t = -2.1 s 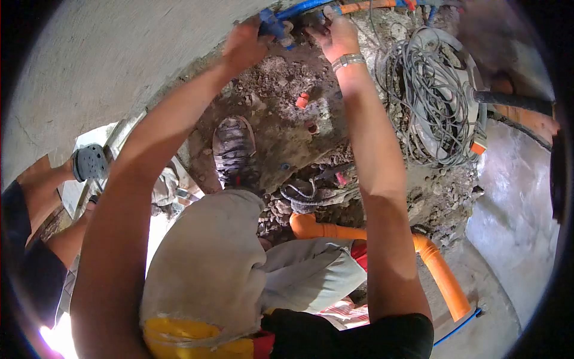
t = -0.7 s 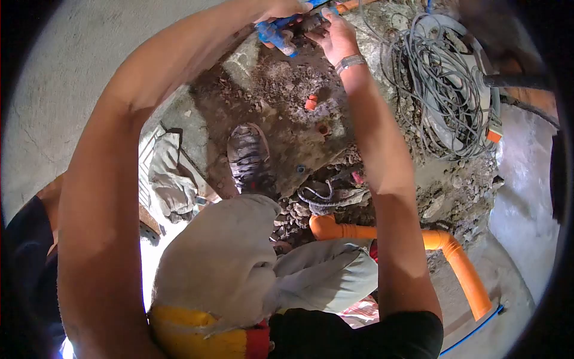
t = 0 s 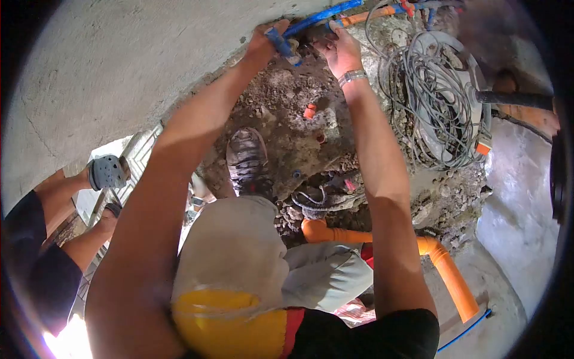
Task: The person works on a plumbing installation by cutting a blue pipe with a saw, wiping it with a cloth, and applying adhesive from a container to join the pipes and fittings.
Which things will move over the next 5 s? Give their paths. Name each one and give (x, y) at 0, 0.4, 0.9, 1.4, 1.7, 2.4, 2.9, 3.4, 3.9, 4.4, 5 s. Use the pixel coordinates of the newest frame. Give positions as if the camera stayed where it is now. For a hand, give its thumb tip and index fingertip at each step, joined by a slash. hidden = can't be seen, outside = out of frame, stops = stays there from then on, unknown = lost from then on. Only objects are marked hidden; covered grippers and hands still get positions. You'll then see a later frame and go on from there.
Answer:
small orange threaded adapter: (309, 111) (309, 111) (309, 111) (316, 117) (303, 94) (206, 81) (195, 110) (166, 134) (148, 153) stops
small orange pipe coupling: (320, 138) (320, 138) (320, 138) (320, 138) (320, 138) (328, 147) (333, 151) (340, 142) (348, 142) (318, 107) (424, 52)
left hand: (287, 24)/(288, 30) (287, 34)/(281, 29) (276, 29)/(281, 31) (318, 121)/(316, 103) (305, 103)/(304, 88) (197, 91)/(205, 62) (182, 112)/(192, 96) (143, 140)/(140, 144) (348, 143)/(354, 134) (324, 111)/(317, 92) (339, 13)/(332, 4)
right hand: (333, 24)/(328, 24) (333, 23)/(329, 25) (338, 21)/(330, 25) (338, 19)/(326, 23) (358, 37)/(342, 44) (329, 150)/(335, 146) (335, 155)/(336, 146) (347, 142)/(348, 140) (343, 154)/(353, 141) (407, 164)/(410, 164) (423, 52)/(423, 44)

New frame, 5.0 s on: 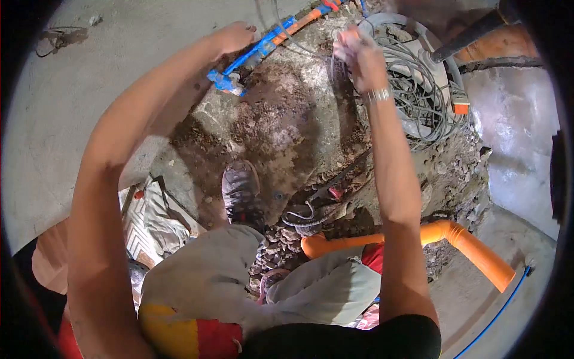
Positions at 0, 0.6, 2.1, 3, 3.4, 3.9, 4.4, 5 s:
small orange pipe coupling: (349, 36) (290, 27) (326, 70) (277, 73) (283, 45) (283, 47) (282, 46) (274, 104)
left hand: (263, 35)/(259, 30) (269, 42)/(268, 49) (268, 38)/(272, 50) (271, 47)/(269, 53) (268, 44)/(270, 51) (276, 38)/(274, 48) stops
right hand: (347, 36)/(347, 29) (292, 29)/(286, 22) (329, 71)/(324, 65) (280, 68)/(275, 68) (289, 42)/(288, 40) (287, 44)/(287, 42) (288, 43)/(288, 41) (266, 103)/(271, 101)

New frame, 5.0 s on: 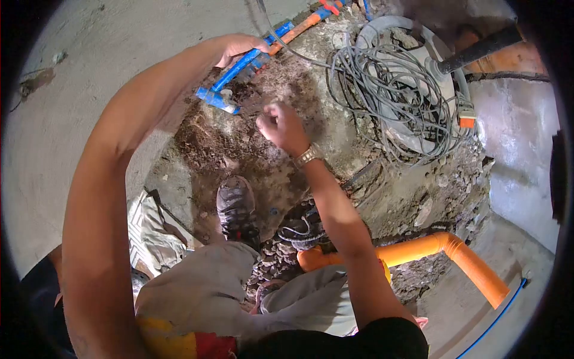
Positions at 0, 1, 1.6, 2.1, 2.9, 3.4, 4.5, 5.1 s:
blue pipe with elbow and orange end: (246, 61) (246, 61) (238, 54) (196, 47) (217, 174) stops
small orange pipe coupling: (269, 118) (268, 133) stops
hacksaw: (317, 225) (317, 225) (317, 225) (317, 225) (317, 225) (317, 225) (413, 288) (313, 73)
left hand: (272, 51)/(268, 59) (275, 51)/(271, 61) (244, 52)/(235, 59) (195, 52)/(194, 49) (265, 49)/(261, 59) (268, 53)/(260, 63) (266, 53)/(258, 63) (266, 47)/(260, 62)
right hand: (260, 119)/(265, 116) (272, 50)/(269, 47) (274, 49)/(271, 45) (271, 52)/(272, 46) (269, 50)/(269, 47) (276, 66)/(274, 64) (405, 303)/(407, 289) (349, 136)/(348, 116)

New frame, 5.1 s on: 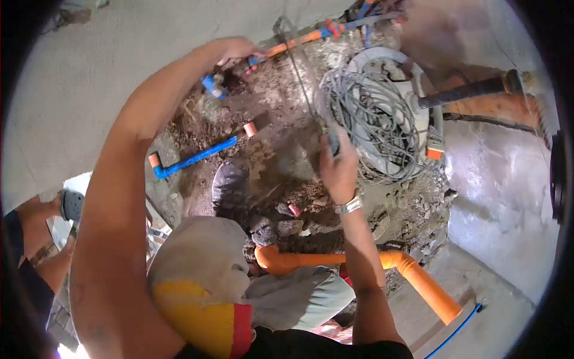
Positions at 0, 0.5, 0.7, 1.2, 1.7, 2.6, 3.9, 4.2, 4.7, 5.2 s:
left hand: (270, 52)/(261, 64) (270, 53)/(261, 63) (274, 53)/(263, 63) (264, 65)/(254, 65) (260, 63)/(253, 60) (248, 52)/(254, 61) (255, 72)/(246, 61) stops
right hand: (325, 144)/(327, 127) (320, 136)/(324, 126) (320, 141)/(325, 140) (321, 137)/(325, 136) (329, 134)/(333, 133) (329, 130)/(333, 131) (328, 140)/(332, 138) (326, 133)/(328, 133) stops

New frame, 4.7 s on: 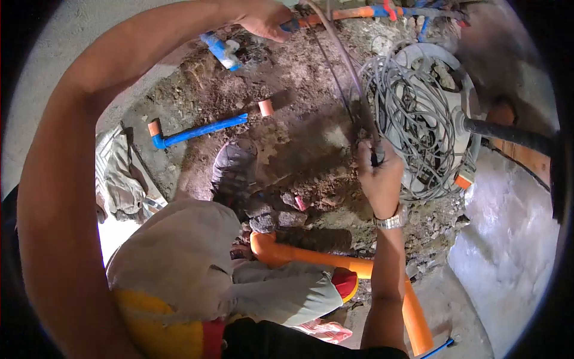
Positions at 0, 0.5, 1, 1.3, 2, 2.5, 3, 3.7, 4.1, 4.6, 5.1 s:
hacksaw: (341, 78) (336, 70) (333, 65) (334, 65) (341, 84) (333, 72) (333, 69) (335, 71) (350, 74) (346, 58) (350, 47)
left hand: (283, 40)/(273, 24) (281, 42)/(270, 25) (285, 41)/(272, 27) (285, 41)/(275, 28) (285, 35)/(276, 25) (283, 37)/(268, 24) (281, 34)/(269, 22) (286, 38)/(278, 25) (281, 34)/(276, 24) (288, 35)/(286, 21) (286, 38)/(278, 27)
right hand: (361, 139)/(364, 138) (358, 136)/(362, 137) (352, 130)/(355, 129) (354, 131)/(353, 127) (355, 145)/(360, 143) (351, 141)/(353, 140) (349, 137)/(353, 134) (350, 143)/(356, 135) (392, 158)/(404, 115) (386, 139)/(393, 100) (402, 123)/(407, 70)

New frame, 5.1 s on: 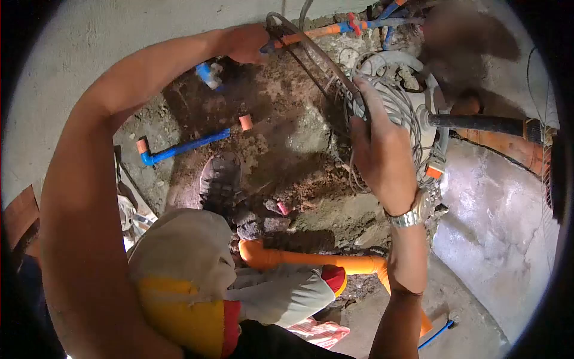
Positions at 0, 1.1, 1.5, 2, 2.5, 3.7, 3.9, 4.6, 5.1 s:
hacksaw: (318, 69) (316, 81) (321, 86) (320, 85) (317, 75) (313, 80) (315, 87) (312, 79) (315, 79)
right hand: (364, 125)/(364, 83) (358, 138)/(353, 102) (360, 153)/(360, 116) (360, 149)/(354, 115) (357, 139)/(350, 103) (348, 146)/(343, 111) (350, 147)/(345, 111) (352, 146)/(349, 113) (349, 139)/(345, 104)

